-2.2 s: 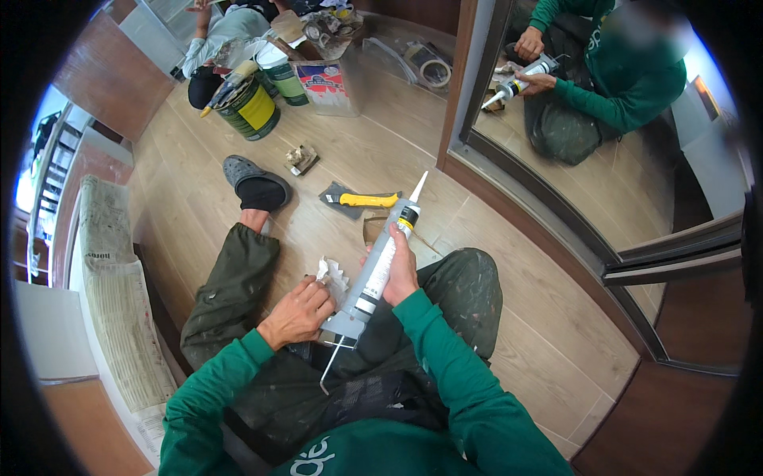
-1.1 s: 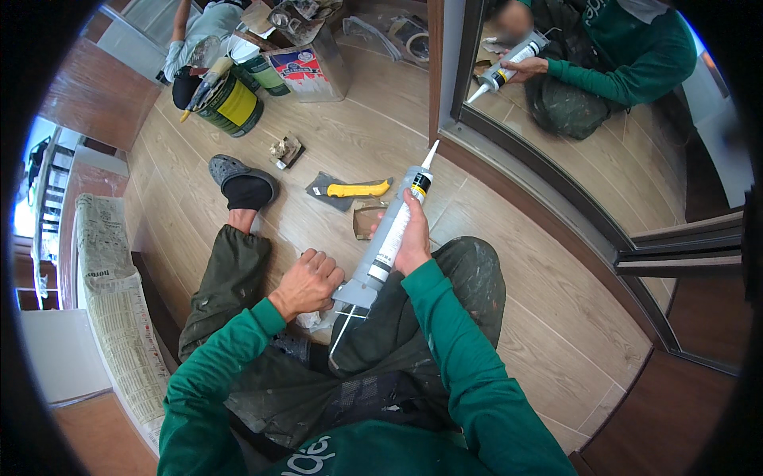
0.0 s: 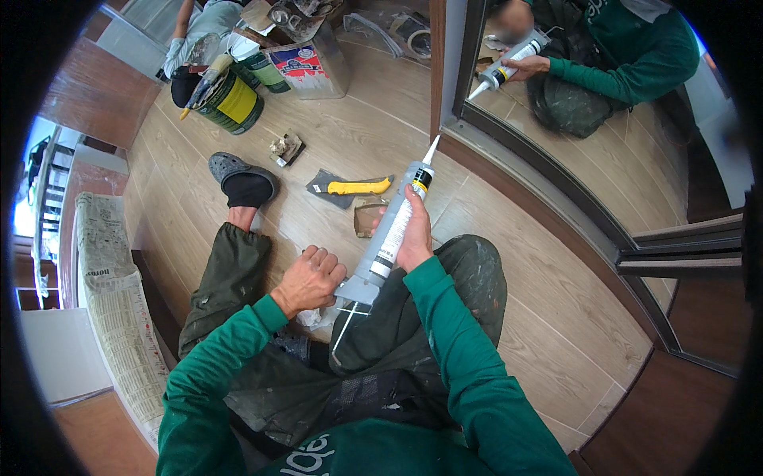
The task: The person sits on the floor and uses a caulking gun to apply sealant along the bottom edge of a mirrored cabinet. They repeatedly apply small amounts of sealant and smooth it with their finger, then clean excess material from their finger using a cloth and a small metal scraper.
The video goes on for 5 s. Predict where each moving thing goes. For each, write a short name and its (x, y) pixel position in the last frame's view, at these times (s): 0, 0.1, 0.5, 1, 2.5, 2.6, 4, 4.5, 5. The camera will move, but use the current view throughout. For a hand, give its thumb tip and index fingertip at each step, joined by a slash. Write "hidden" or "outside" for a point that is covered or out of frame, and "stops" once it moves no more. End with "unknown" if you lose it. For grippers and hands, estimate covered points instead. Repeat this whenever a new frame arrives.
caulking gun with sealant tube: (386, 248) (386, 248) (385, 248) (386, 249) (379, 247) (379, 247) (193, 283) (201, 277) (205, 273)
left hand: (328, 292)/(333, 275) (329, 291)/(333, 275) (329, 292)/(332, 275) (331, 291)/(334, 274) (322, 292)/(326, 271) (322, 292)/(326, 272) (182, 254)/(188, 251) (185, 254)/(191, 255) (192, 247)/(196, 248)
right hand: (411, 185)/(394, 199) (410, 185)/(393, 199) (411, 185)/(392, 199) (411, 186)/(394, 201) (411, 186)/(389, 200) (411, 186)/(389, 200) (395, 185)/(418, 171) (416, 163)/(446, 140) (415, 161)/(444, 139)

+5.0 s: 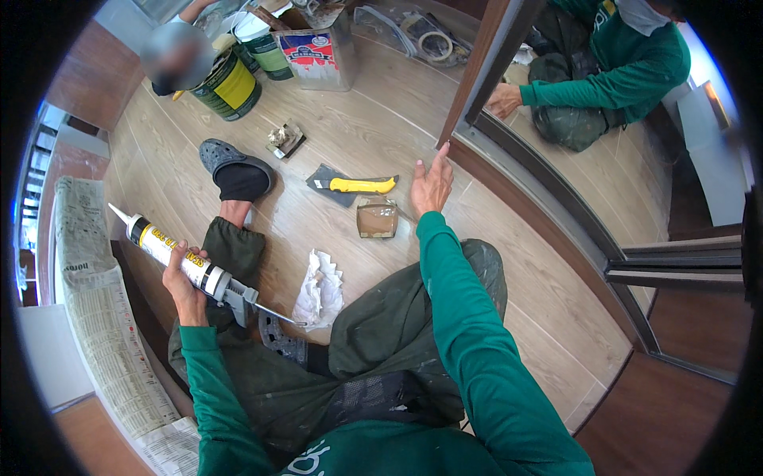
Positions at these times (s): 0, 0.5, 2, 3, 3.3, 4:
caulking gun with sealant tube: (194, 270) (198, 270) (189, 287) (199, 299) (201, 306) (211, 315)
left hand: (181, 242)/(185, 243) (187, 241)/(191, 243) (178, 262)/(183, 259) (185, 275)/(190, 267) (185, 283)/(191, 275) (195, 291)/(201, 283)
right hand: (418, 163)/(449, 143) (419, 164)/(449, 143) (419, 175)/(441, 153) (414, 157)/(437, 140) (424, 166)/(437, 150) (422, 154)/(434, 138)

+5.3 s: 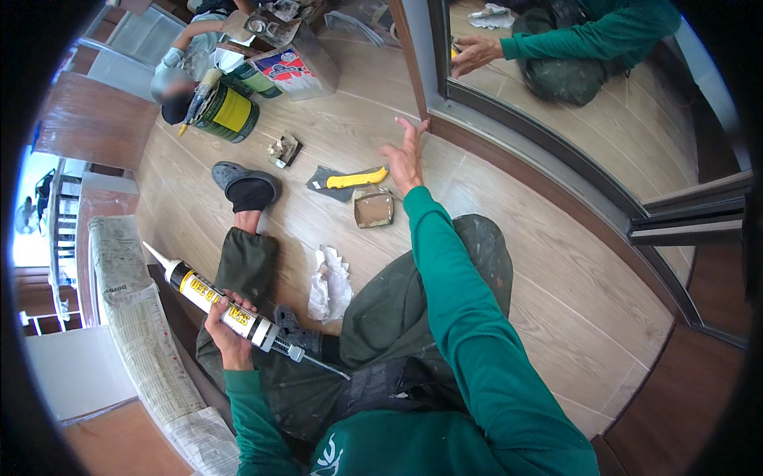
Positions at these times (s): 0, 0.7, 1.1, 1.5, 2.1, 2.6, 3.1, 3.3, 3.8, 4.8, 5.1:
caulking gun with sealant tube: (235, 317) (181, 317) (195, 328) (195, 323) (199, 311) (217, 298) (218, 294) (216, 298) (214, 305) (185, 306) (195, 288)
left hand: (222, 299)/(227, 291) (163, 306)/(161, 284) (184, 319)/(171, 292) (182, 312)/(168, 289) (191, 294)/(181, 277) (199, 276)/(190, 253) (207, 274)/(195, 247) (205, 276)/(191, 251) (200, 282)/(186, 263) (180, 285)/(167, 268) (173, 265)/(174, 260)
right hand: (383, 148)/(398, 118) (509, 208)/(512, 204) (507, 229)/(509, 243) (493, 259)/(501, 256) (473, 256)/(493, 230) (478, 276)/(491, 256) (488, 298)/(489, 289) (486, 299)/(488, 289) (486, 296)/(492, 298) (390, 306)/(395, 288) (320, 327)/(320, 304)

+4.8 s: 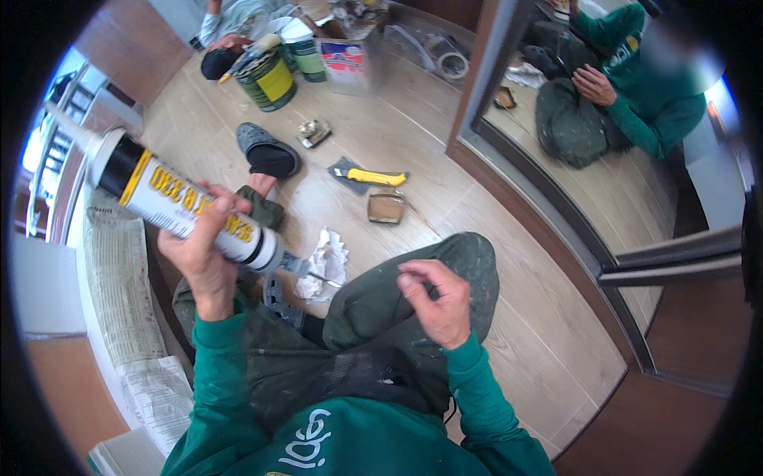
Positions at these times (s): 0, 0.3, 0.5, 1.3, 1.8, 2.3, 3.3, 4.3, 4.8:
caulking gun with sealant tube: (212, 226) (218, 217) (202, 225) (221, 180) (197, 194) (195, 187) (467, 228) (474, 277) (482, 297)
left hand: (221, 200)/(205, 183) (211, 183)/(206, 182) (191, 186)/(194, 189) (280, 251)/(223, 196) (236, 262)/(191, 219) (252, 256)/(186, 212) (384, 282)/(364, 252) (298, 244)/(305, 238) (313, 250)/(311, 249)
right hand: (404, 282)/(409, 269) (330, 292)/(333, 270) (329, 276)/(332, 259) (314, 269)/(314, 261) (303, 310)/(302, 316) (343, 296)/(340, 299) (442, 231)/(451, 205) (467, 294)/(475, 260) (476, 309)/(482, 275)

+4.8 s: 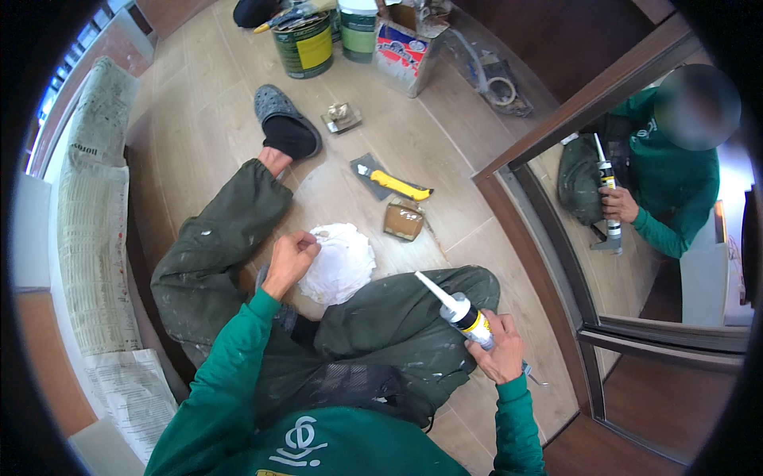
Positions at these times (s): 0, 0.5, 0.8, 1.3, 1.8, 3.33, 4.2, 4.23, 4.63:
caulking gun with sealant tube: (479, 334) (497, 335) (490, 334) (493, 362) (490, 374) (472, 372) (501, 368) (501, 365) (481, 349)
left hand: (315, 247)/(312, 243) (317, 244)/(314, 241) (312, 235)/(310, 233) (285, 207)/(286, 205) (149, 170)/(156, 168) (202, 328)/(190, 318) (281, 193)/(280, 192) (273, 184)/(272, 183) (239, 149)/(240, 148)
right hand: (470, 344)/(484, 313) (473, 347)/(491, 309) (469, 344)/(484, 309) (460, 351)/(481, 311) (456, 342)/(487, 300) (464, 327)/(493, 296) (478, 345)/(490, 310) (476, 348)/(488, 314) (457, 363)/(468, 328)

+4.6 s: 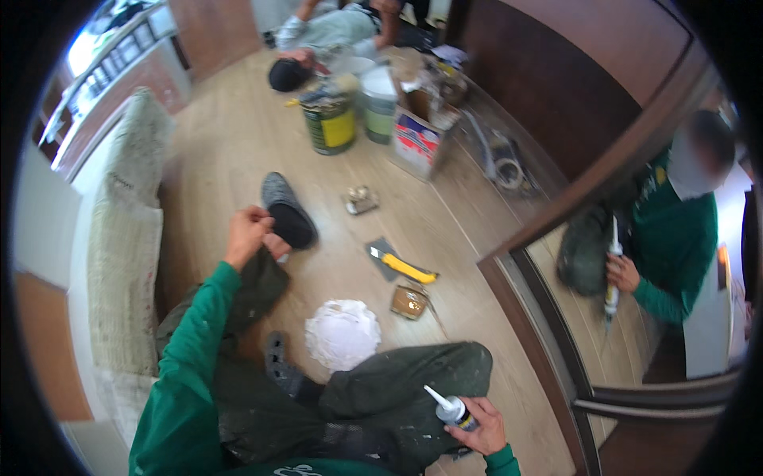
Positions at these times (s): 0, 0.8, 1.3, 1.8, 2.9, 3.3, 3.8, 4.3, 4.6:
caulking gun with sealant tube: (461, 419) (479, 419) (469, 413) stops
crumpled white cloth: (342, 334) (342, 334) (342, 334) (321, 301) (339, 314) stops
yellow utility knife: (404, 267) (404, 267) (404, 267) (404, 267) (405, 240) (401, 227) stops
grey sandpaper piece: (384, 258) (384, 258) (384, 258) (384, 258) (382, 231) stops
small tray of brown paste: (409, 302) (409, 302) (409, 302) (409, 302) (409, 302) (409, 302) (409, 301) (418, 266) (417, 265)
thin mixing stick: (434, 314) (434, 314) (434, 314) (434, 314) (429, 299) (430, 299) (429, 298) (434, 285) (434, 284)
left hand: (266, 220)/(267, 218) (261, 236)/(254, 240) (345, 335)/(343, 306) (361, 318)/(354, 291) (385, 251)/(390, 232) (368, 284)/(356, 263) (397, 310)/(385, 306) (404, 264)/(397, 259) (366, 277)/(357, 261)
right hand: (448, 429)/(461, 399) (478, 406)/(479, 388) (488, 411)/(491, 397) (486, 354)/(493, 342) (436, 316)/(439, 314) (439, 312)/(439, 312) (438, 314)/(440, 313) (440, 306)/(443, 305) (438, 304)/(440, 302)

